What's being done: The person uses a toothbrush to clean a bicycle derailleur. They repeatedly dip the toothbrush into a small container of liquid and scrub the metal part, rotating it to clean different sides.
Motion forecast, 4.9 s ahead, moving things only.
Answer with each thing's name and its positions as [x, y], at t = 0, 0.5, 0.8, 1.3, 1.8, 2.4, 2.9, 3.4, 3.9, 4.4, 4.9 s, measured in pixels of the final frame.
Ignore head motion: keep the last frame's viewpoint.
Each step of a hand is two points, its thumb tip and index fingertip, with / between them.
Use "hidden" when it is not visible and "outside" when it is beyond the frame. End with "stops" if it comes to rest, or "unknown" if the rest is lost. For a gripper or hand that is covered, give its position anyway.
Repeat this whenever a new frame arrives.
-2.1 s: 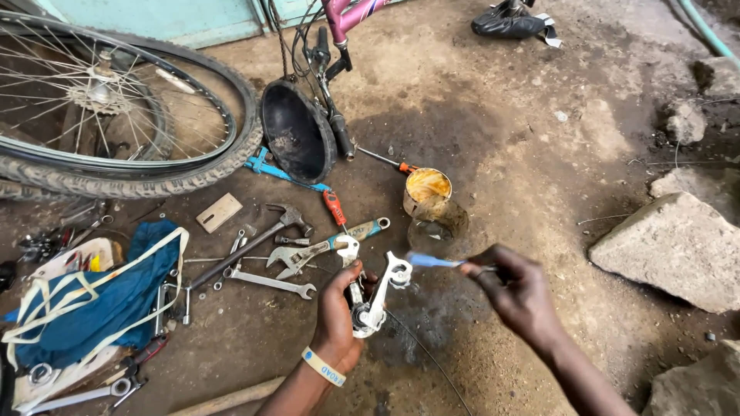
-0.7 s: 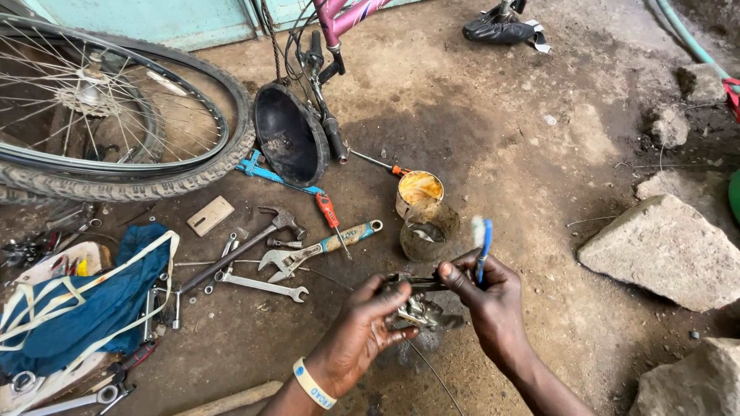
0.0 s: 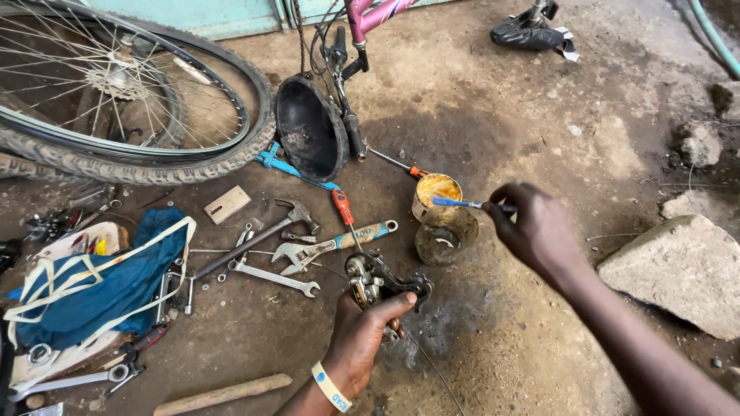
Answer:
blue and white toothbrush: [465, 205] [447, 226] [456, 230] [479, 260] [430, 313] [449, 307] [451, 318] [455, 301] [444, 318] [471, 230] [460, 248]
metal bicycle derailleur: [382, 283] [376, 294] [376, 295] [375, 297] [386, 295] [380, 293] [363, 288] [374, 292] [382, 293] [372, 288] [371, 286]
left hand: [413, 295]/[407, 298] [406, 310]/[402, 307] [404, 314]/[388, 310] [401, 316]/[392, 311] [411, 318]/[398, 318] [401, 316]/[389, 320] [387, 308]/[368, 307] [395, 313]/[382, 312] [403, 314]/[388, 309] [393, 306]/[375, 305] [397, 305]/[368, 286]
right hand: [487, 204]/[494, 207] [441, 220]/[472, 220] [451, 222]/[478, 227] [503, 287]/[492, 294] [461, 327]/[455, 329] [480, 323]/[472, 318] [479, 330]/[473, 331] [483, 318]/[477, 315] [461, 326]/[459, 332] [492, 230]/[499, 234] [457, 213]/[470, 235]

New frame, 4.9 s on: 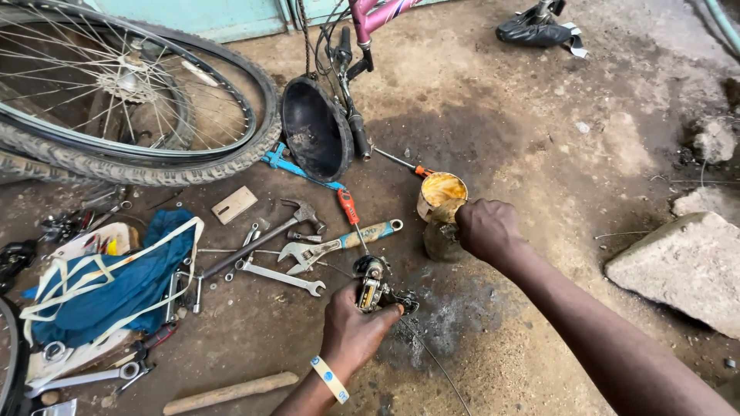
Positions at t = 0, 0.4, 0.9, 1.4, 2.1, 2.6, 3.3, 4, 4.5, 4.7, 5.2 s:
blue and white toothbrush: [466, 248] [458, 263] [429, 307] [458, 302] [428, 312] [438, 319] [448, 319] [443, 324] [482, 239] [463, 218] [470, 229]
left hand: [403, 305]/[374, 287] [403, 309]/[386, 302] [404, 314]/[390, 309] [400, 316]/[387, 305] [402, 313]/[391, 316] [401, 312]/[387, 309] [394, 308]/[379, 311] [400, 313]/[386, 317] [397, 304]/[378, 301] [401, 305]/[382, 292] [400, 311]/[382, 300]
right hand: [463, 213]/[476, 235] [489, 278]/[484, 269] [457, 319]/[452, 322] [482, 320]/[477, 323] [454, 329]/[452, 335] [457, 333]/[451, 335] [469, 334]/[464, 338] [461, 337]/[455, 340] [505, 251]/[509, 252] [464, 212]/[489, 219] [477, 218]/[495, 226]

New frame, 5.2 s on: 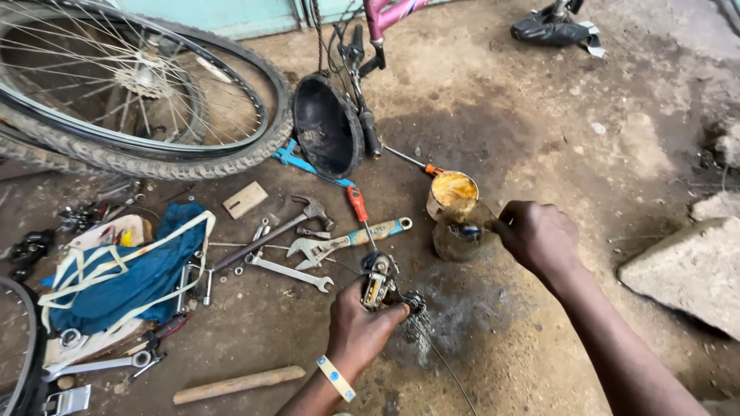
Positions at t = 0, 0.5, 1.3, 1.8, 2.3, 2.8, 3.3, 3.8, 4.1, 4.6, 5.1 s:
blue and white toothbrush: [481, 228] [448, 310] [439, 312] [448, 315] [451, 311] [443, 312] [435, 309] [475, 308] [450, 320] [465, 284] [505, 171]
metal bicycle derailleur: [384, 284] [391, 281] [392, 284] [393, 283] [390, 283] [394, 283] [390, 281] [377, 277] [393, 283] [383, 260] [387, 138]
left hand: [409, 308]/[390, 297] [414, 309]/[401, 308] [412, 310]/[399, 315] [412, 310]/[403, 309] [410, 309]/[398, 303] [413, 312]/[401, 306] [414, 310]/[402, 310] [399, 300]/[387, 300] [414, 305]/[401, 305] [404, 281]/[393, 277] [405, 169]/[398, 162]
right hand: [489, 216]/[506, 225] [479, 327]/[471, 327] [466, 334]/[464, 342] [466, 331]/[463, 338] [478, 329]/[474, 335] [468, 331]/[466, 341] [466, 332]/[465, 339] [496, 328]/[493, 334] [472, 334]/[468, 342] [492, 303]/[487, 307] [534, 179]/[537, 197]

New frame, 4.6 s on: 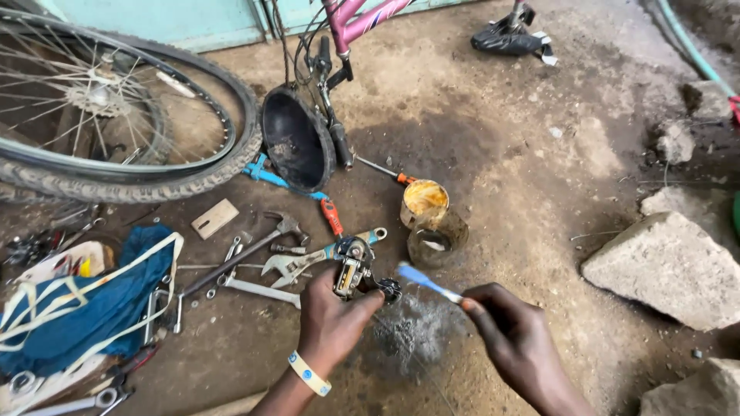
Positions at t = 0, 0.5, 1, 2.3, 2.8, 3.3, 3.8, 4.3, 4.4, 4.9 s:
blue and white toothbrush: [438, 289] [468, 180] [467, 129] [479, 147] [459, 148] [452, 155] [457, 150] [457, 152] [458, 152] [464, 145]
metal bicycle derailleur: [357, 270] [355, 152] [372, 115] [391, 119] [382, 123] [385, 119] [373, 108] [391, 121] [385, 118] [360, 107]
left hand: [380, 290]/[369, 287] [373, 182]/[366, 175] [401, 131]/[389, 135] [415, 128]/[395, 138] [406, 117]/[385, 139] [408, 119]/[404, 121] [400, 112]/[396, 110] [413, 125]/[410, 128] [409, 125]/[403, 126] [392, 94]/[380, 99]
right hand: [465, 306]/[460, 310] [495, 186]/[499, 203] [483, 151]/[490, 175] [502, 141]/[511, 137] [480, 162]/[482, 178] [469, 172]/[472, 193] [479, 170]/[475, 182] [472, 169]/[476, 189] [475, 173]/[479, 192] [482, 166]/[480, 182]

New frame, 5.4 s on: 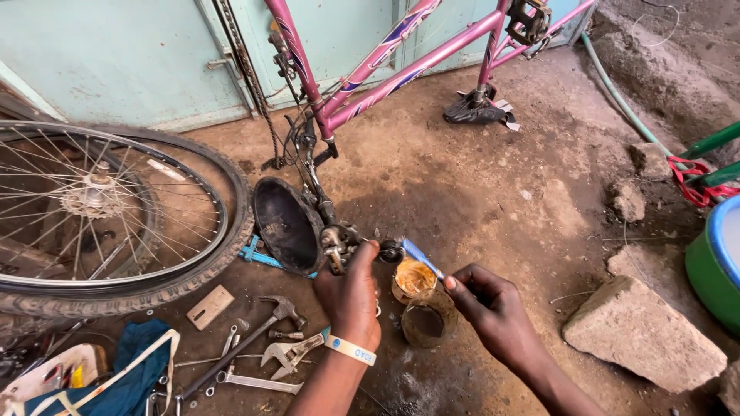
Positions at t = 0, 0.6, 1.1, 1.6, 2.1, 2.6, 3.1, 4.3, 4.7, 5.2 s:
blue and white toothbrush: [430, 265] [456, 236] [455, 237] [451, 239] [492, 220] [453, 245] [541, 215] [487, 210] [478, 229] [467, 252]
metal bicycle derailleur: [349, 247] [380, 246] [395, 251] [402, 249] [420, 250] [410, 254] [438, 256] [404, 253] [404, 277] [413, 286]
left hand: [372, 244]/[362, 256] [395, 264]/[382, 272] [406, 274]/[401, 277] [404, 266]/[406, 269] [421, 276]/[427, 279] [416, 271]/[398, 236] [418, 287]/[427, 228] [420, 277]/[374, 226] [407, 297]/[378, 249] [413, 308]/[391, 259]
right hand: [445, 285]/[449, 300] [461, 267]/[463, 274] [445, 269]/[442, 278] [430, 276]/[436, 268] [466, 261]/[465, 265] [442, 273]/[446, 268] [502, 244]/[498, 251] [504, 234]/[482, 249] [448, 307]/[453, 301] [441, 314]/[446, 307]

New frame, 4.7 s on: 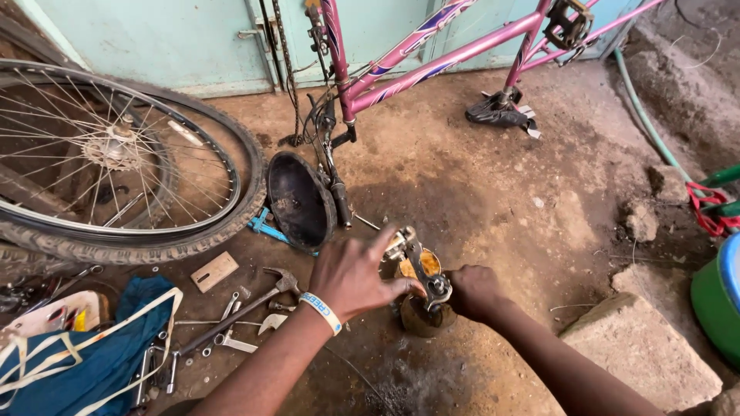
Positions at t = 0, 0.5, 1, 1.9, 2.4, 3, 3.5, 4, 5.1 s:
blue and white toothbrush: [493, 221] [479, 243] [465, 265] [456, 268] [457, 261] [430, 248] [449, 264] hidden hidden
metal bicycle derailleur: [414, 260] [422, 270] [420, 279] [419, 277] [405, 246] [393, 217] [381, 207] [408, 233] [414, 246]
left hand: [415, 280]/[391, 229] [420, 291]/[402, 241] [409, 293]/[402, 244] [417, 294]/[404, 249] [404, 270]/[388, 217] [402, 232]/[369, 183] [386, 231]/[356, 184] [402, 251]/[386, 202] [404, 265]/[394, 217]
right hand: [448, 299]/[454, 295] [441, 306]/[447, 299] [492, 262]/[481, 260] [480, 274]/[472, 276] [478, 261]/[475, 261] [449, 268]/[453, 279] [472, 278]/[471, 283] [439, 278]/[446, 279] [447, 309]/[452, 303]

